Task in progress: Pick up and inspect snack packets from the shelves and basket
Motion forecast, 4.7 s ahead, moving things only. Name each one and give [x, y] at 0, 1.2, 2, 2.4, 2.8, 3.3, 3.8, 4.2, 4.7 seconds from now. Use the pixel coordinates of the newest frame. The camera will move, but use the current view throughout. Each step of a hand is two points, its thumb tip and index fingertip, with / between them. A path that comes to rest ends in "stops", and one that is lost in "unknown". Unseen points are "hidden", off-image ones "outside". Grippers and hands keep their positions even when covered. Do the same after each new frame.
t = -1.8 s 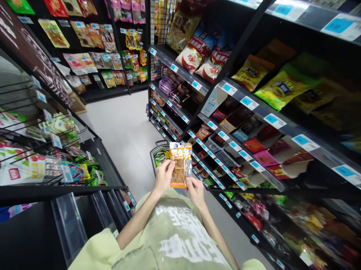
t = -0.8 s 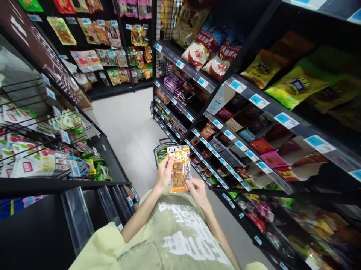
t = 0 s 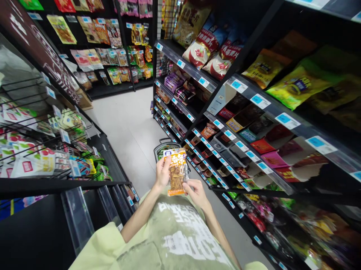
orange and clear snack packet: [176, 172] [177, 169] [186, 171] [187, 169] [187, 170] [186, 170] [194, 166] [187, 162] [188, 162]
left hand: [170, 156]/[173, 162] [171, 156]/[168, 156] [177, 160]/[176, 159] [185, 164]/[186, 160] [186, 165]/[187, 164] [183, 163]/[184, 161] [190, 171]/[191, 161] [184, 165]/[191, 165] [180, 162]/[186, 169]
right hand: [184, 184]/[187, 196] [185, 184]/[188, 194] [195, 182]/[199, 191] [192, 178]/[189, 184] [194, 176]/[189, 182] [193, 176]/[192, 187] [193, 177]/[194, 176] [193, 175]/[196, 168] [193, 176]/[190, 179]

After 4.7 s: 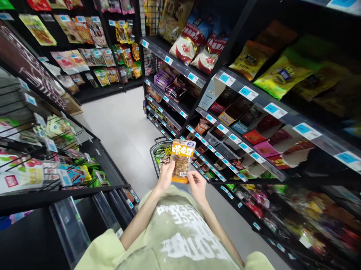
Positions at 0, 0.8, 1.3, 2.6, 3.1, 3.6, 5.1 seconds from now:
orange and clear snack packet: [182, 160] [181, 161] [180, 162] [183, 179] [185, 177] [193, 176] [212, 155]
left hand: [174, 161]/[181, 167] [174, 161]/[180, 166] [173, 160]/[176, 164] [183, 168]/[185, 172] [183, 174]/[184, 167] [192, 182]/[190, 168] [200, 150]/[203, 147]
right hand: [188, 174]/[186, 177] [186, 174]/[185, 176] [186, 174]/[184, 177] [192, 174]/[192, 165] [191, 168]/[193, 164] [197, 164]/[199, 161] [211, 153]/[212, 158]

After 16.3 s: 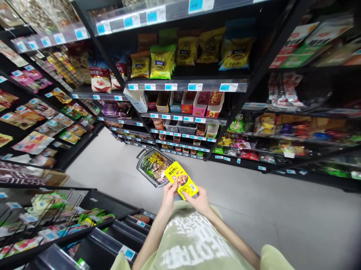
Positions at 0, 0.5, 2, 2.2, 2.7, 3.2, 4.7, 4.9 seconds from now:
right hand: [183, 193]/[185, 190] [187, 191]/[183, 189] [187, 194]/[180, 192] [187, 194]/[180, 189] [186, 184]/[186, 177] [188, 184]/[186, 181] stops

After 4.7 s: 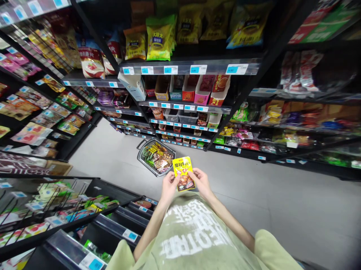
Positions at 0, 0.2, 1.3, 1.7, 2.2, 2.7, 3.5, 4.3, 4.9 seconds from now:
left hand: [180, 175]/[179, 177] [180, 175]/[180, 176] [178, 174]/[180, 175] [178, 173]/[180, 173] [180, 174]/[180, 173] [179, 175]/[181, 175] [181, 176]/[182, 175] [190, 186]/[183, 168] [179, 174]/[178, 168]

